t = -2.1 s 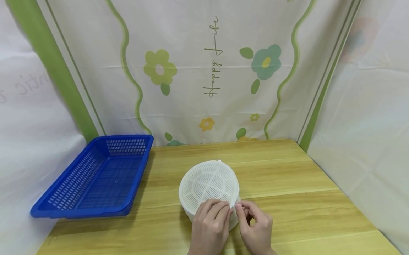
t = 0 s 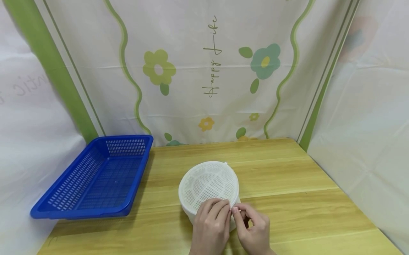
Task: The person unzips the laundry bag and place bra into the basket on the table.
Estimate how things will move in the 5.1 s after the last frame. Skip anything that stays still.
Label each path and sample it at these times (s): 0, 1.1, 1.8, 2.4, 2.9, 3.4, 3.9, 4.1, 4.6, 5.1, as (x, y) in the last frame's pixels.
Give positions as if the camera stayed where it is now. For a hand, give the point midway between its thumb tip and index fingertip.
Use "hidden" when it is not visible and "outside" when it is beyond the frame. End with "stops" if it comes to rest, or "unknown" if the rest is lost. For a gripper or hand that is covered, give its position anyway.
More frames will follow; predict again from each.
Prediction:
right hand: (234, 211) (238, 209) (232, 213) (231, 215) (233, 213) (237, 210) (230, 217) (230, 218) (232, 216) (234, 214)

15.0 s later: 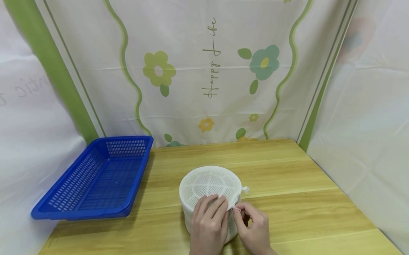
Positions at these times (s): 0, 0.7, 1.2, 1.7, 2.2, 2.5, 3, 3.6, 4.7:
left hand: (229, 209) (231, 208) (231, 208) (231, 209) (217, 202) (200, 198) (177, 199) (184, 202) (182, 195)
right hand: (235, 213) (235, 213) (240, 208) (240, 207) (240, 208) (245, 202) (235, 194) (219, 199) (204, 204)

